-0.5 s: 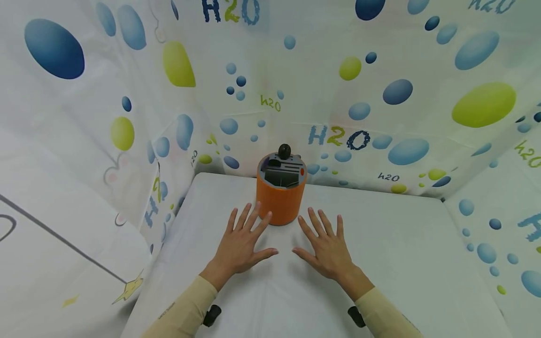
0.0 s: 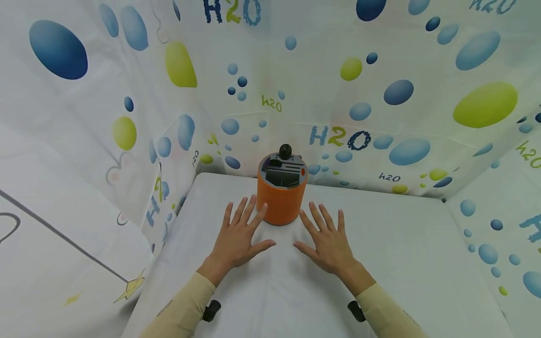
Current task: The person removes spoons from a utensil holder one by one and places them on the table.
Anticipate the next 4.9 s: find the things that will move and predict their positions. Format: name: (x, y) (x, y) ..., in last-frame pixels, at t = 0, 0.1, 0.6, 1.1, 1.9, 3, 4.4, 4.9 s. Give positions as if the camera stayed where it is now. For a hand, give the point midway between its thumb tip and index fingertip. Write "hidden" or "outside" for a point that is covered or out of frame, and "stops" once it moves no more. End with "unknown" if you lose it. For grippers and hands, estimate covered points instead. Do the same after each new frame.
left hand: (263, 224) (263, 222) (262, 216) (261, 210) (260, 202) (256, 181) unknown

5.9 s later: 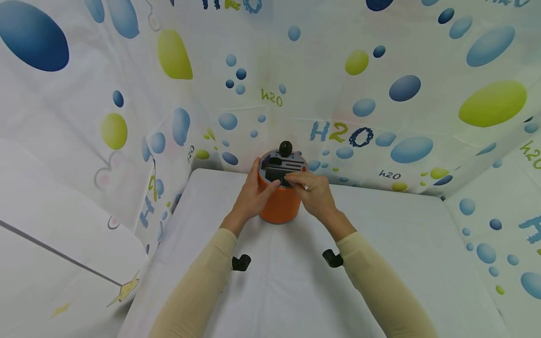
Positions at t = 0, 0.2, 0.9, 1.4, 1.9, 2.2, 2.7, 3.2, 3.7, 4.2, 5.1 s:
gold spoon with dark green handle: (284, 181) (284, 181) (288, 179) (293, 178) (296, 174) (297, 174) (301, 170) (302, 168) (303, 169) (304, 175) (305, 195)
right hand: (281, 180) (280, 180) (283, 174) (285, 171) (290, 163) (292, 162) (296, 158) (302, 154) (304, 155) (306, 160) (303, 178)

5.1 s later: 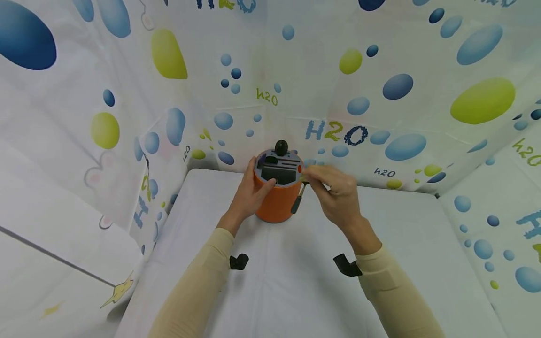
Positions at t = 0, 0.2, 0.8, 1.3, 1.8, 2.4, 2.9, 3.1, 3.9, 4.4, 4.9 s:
gold spoon with dark green handle: (300, 193) (300, 198) (298, 217) (301, 217) (304, 217) (302, 225) (297, 237) (293, 243) (296, 256) (295, 259) (292, 264)
right hand: (298, 176) (297, 179) (294, 194) (295, 196) (295, 195) (293, 201) (290, 208) (288, 212) (288, 223) (285, 227) (283, 232)

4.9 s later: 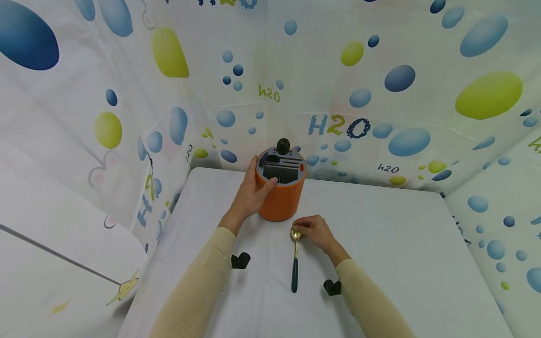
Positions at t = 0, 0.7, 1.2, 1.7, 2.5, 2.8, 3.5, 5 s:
right hand: (287, 227) (286, 230) (286, 231) (287, 231) (291, 219) (292, 217) (292, 207) (292, 181)

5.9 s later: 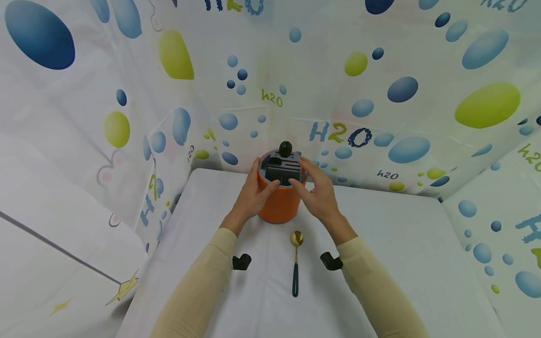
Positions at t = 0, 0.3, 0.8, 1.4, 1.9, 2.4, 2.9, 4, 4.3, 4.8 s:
blue spoon: (266, 161) (266, 161) (266, 161) (266, 161) (266, 161) (266, 161) (267, 161) (275, 157) stops
right hand: (287, 170) (285, 168) (276, 162) (272, 159) (270, 159) (267, 158) (266, 158) (273, 148) (275, 146) (278, 140)

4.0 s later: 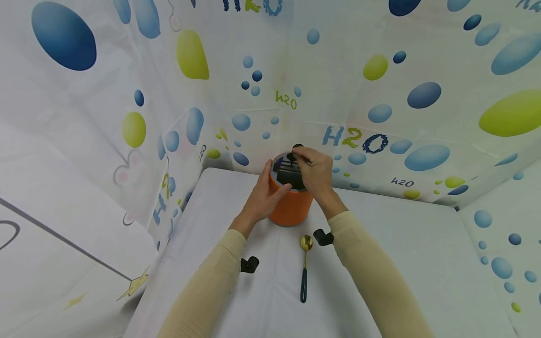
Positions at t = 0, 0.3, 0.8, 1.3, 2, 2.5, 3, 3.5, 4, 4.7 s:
blue spoon: (288, 161) (289, 159) (292, 159) (296, 158) (300, 153) (303, 151) (306, 150) (316, 159) (319, 169) (314, 201)
right hand: (286, 151) (288, 149) (291, 144) (297, 139) (306, 132) (311, 128) (318, 126) (329, 132) (332, 143) (321, 174)

